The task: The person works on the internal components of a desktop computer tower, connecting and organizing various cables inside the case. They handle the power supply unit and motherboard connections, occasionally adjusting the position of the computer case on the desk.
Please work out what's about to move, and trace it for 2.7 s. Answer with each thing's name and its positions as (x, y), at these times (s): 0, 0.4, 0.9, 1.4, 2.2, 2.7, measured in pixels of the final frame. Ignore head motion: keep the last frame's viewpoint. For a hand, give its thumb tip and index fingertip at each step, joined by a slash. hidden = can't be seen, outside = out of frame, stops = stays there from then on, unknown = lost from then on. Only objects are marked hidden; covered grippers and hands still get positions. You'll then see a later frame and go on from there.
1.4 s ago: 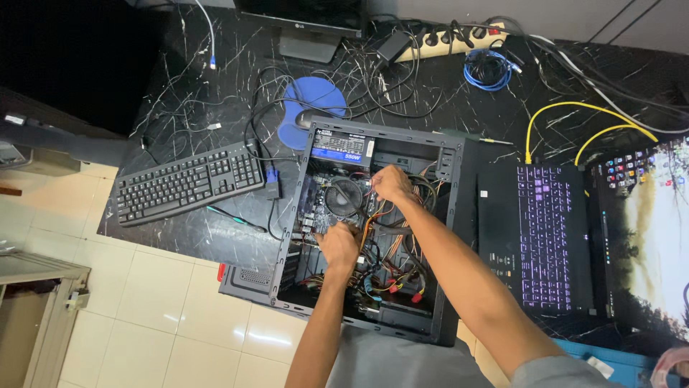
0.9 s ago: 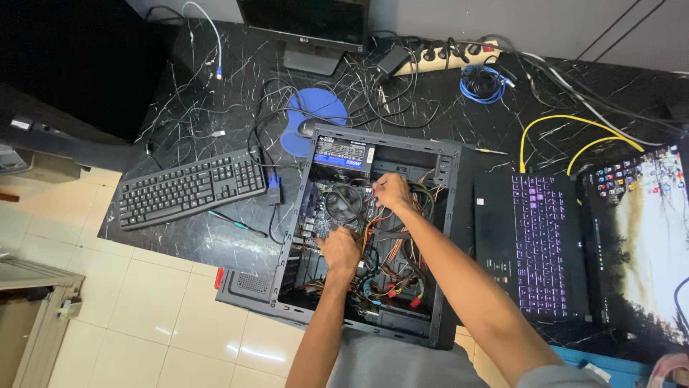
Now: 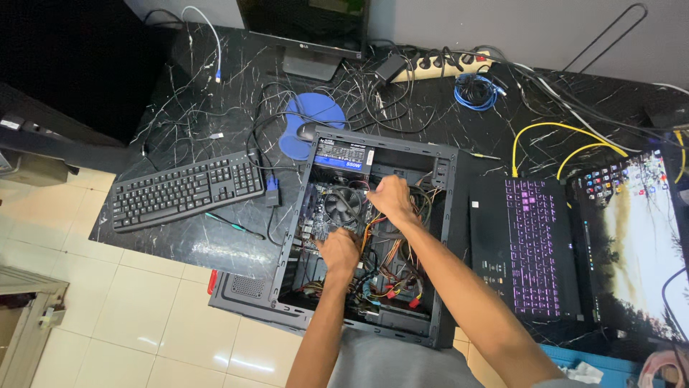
RAM stick with white label: hidden hidden (448, 202) (563, 277) outside outside
left hand: (349, 240)/(351, 243) (360, 240)/(361, 239) (416, 208)/(409, 204) (533, 261)/(532, 255) (545, 380)/(546, 378) outside
right hand: (369, 196)/(373, 197) (396, 188)/(399, 188) (479, 206)/(484, 205) (590, 305)/(593, 307) outside outside

